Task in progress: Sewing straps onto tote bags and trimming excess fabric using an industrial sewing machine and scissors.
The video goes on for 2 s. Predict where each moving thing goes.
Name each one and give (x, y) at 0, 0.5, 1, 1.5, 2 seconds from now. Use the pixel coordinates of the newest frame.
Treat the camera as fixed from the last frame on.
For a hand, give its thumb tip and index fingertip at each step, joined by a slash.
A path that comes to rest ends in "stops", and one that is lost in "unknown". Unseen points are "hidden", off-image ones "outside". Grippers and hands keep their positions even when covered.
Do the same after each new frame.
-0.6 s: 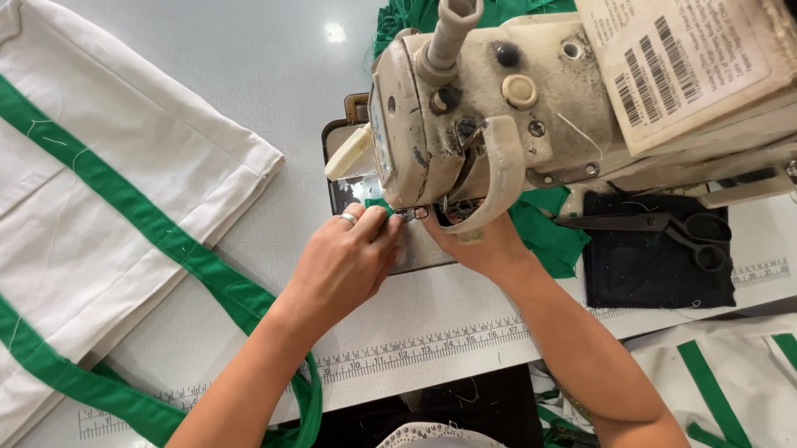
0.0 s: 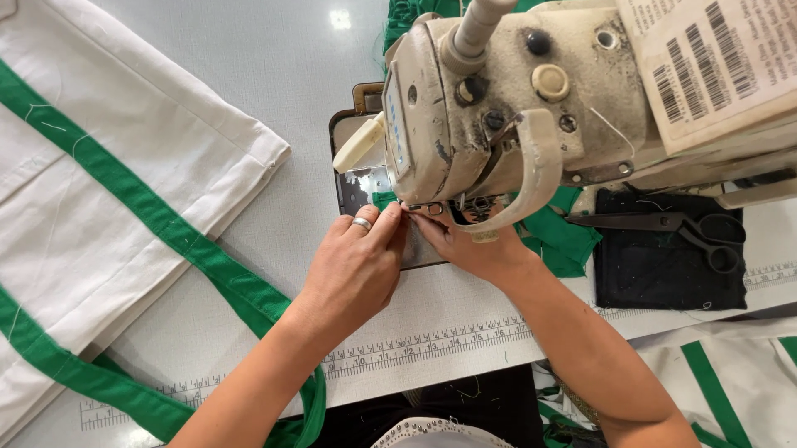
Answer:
right hand: (457, 193)/(461, 173) (460, 201)/(460, 181) (463, 195)/(456, 178) (462, 199)/(448, 187) (470, 193)/(445, 184)

